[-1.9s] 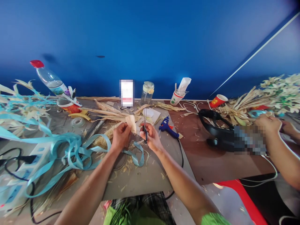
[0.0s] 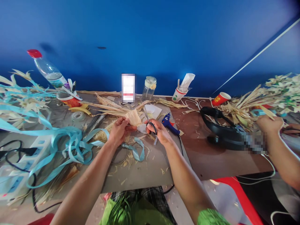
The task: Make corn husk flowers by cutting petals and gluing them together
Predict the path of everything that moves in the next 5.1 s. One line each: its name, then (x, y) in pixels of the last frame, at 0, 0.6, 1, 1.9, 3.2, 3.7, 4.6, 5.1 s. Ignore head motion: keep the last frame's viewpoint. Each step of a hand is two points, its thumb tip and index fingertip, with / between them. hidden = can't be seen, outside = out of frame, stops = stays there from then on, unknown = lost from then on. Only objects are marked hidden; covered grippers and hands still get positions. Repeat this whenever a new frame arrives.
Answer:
black-handled scissors: (148, 121) (147, 130) (139, 131) (138, 131) stops
corn husk petal piece: (134, 117) (126, 114) (129, 115) (128, 115) (128, 115) (127, 115) (127, 115) (130, 117)
left hand: (130, 119)/(127, 121) (124, 115)/(121, 118) (127, 116)/(124, 119) (125, 116)/(124, 120) (125, 116)/(124, 120) (125, 116)/(123, 120) (125, 115)/(123, 119) (127, 116)/(125, 121)
right hand: (147, 125)/(145, 124) (147, 138)/(145, 134) (138, 140)/(138, 135) (140, 136)/(137, 136) (137, 137)/(136, 136) stops

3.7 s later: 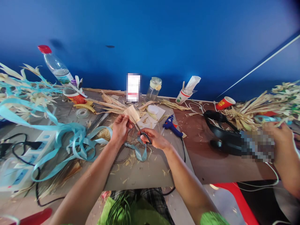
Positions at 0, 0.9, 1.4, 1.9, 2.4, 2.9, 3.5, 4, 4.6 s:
black-handled scissors: (140, 130) (141, 130) (140, 130) (140, 130) (140, 129) (142, 128) (143, 127) (150, 124) (159, 117)
corn husk petal piece: (132, 114) (132, 114) (134, 116) (133, 115) (135, 117) (136, 118) (138, 119) (137, 119) (146, 128)
left hand: (130, 115)/(128, 119) (130, 114)/(127, 118) (132, 115)/(130, 120) (130, 115)/(130, 120) (137, 119)/(134, 122) (139, 121)/(136, 124) (140, 122)/(137, 125) (141, 123)/(139, 126) (149, 131)/(146, 132)
right hand: (141, 136)/(140, 136) (140, 138)/(140, 136) (139, 137)/(139, 135) (139, 136)/(139, 134) (137, 135)/(138, 133) (138, 134)/(139, 132) (139, 133)/(140, 133) (146, 126)/(144, 125) (152, 122)/(155, 117)

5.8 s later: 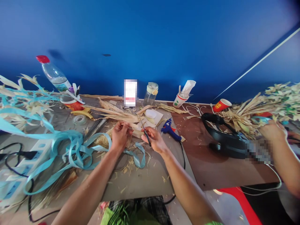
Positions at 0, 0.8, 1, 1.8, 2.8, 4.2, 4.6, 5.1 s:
black-handled scissors: (144, 131) (141, 134) (141, 134) (140, 136) (147, 127) (142, 133) (141, 132) (140, 132)
corn husk petal piece: (128, 127) (126, 127) (126, 127) (125, 127) (126, 127) (136, 123) stops
left hand: (130, 122)/(127, 124) (128, 122)/(127, 124) (128, 122)/(127, 124) (124, 120)/(126, 128) (126, 120)/(126, 125) (139, 129)/(136, 131) stops
right hand: (141, 137)/(142, 132) (138, 141)/(140, 138) (138, 140)/(140, 138) (137, 143)/(138, 141) (145, 132)/(144, 129) (138, 138)/(139, 133) stops

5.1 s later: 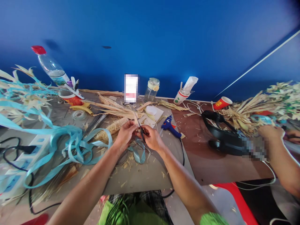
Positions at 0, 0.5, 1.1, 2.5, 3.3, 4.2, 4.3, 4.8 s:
corn husk petal piece: (136, 120) (136, 120) (135, 120) (136, 118) (142, 126) (145, 128) (147, 126) (150, 126)
right hand: (137, 134)/(139, 131) (138, 135)/(138, 131) (138, 134)/(138, 131) (143, 131)/(146, 123) (141, 133)/(140, 128) (144, 131)/(143, 125) (144, 129)/(144, 123) (152, 122)/(152, 127)

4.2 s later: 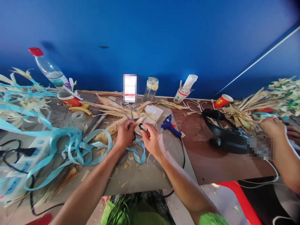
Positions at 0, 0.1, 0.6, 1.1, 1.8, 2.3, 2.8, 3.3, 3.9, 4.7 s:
black-handled scissors: (135, 126) (136, 126) (142, 129) (142, 127) stops
corn husk petal piece: (144, 128) (146, 126) (150, 126) stops
left hand: (134, 124)/(134, 127) (135, 124)/(134, 127) (141, 128)/(141, 128) (138, 127)/(139, 128) (127, 119)/(124, 121) (127, 119)/(125, 122) (135, 124)/(135, 124) (137, 142)/(142, 138) (133, 140)/(136, 142) (135, 144)/(138, 144)
right hand: (143, 131)/(142, 125) (144, 129)/(144, 123) (152, 122)/(151, 127) stops

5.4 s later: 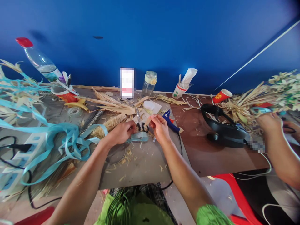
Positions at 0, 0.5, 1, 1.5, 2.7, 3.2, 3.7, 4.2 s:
corn husk petal piece: (149, 121) (142, 130) (141, 130) (149, 125) (149, 121) stops
left hand: (134, 130)/(134, 131) (134, 121)/(133, 117) (136, 124)/(136, 119) (134, 121)/(135, 121) (140, 128)/(138, 129) (141, 129)/(142, 123) (145, 131)/(146, 127) (145, 131)/(145, 128)
right hand: (152, 115)/(150, 120) (143, 123)/(141, 128) (140, 124)/(140, 127) (150, 117)/(149, 123) stops

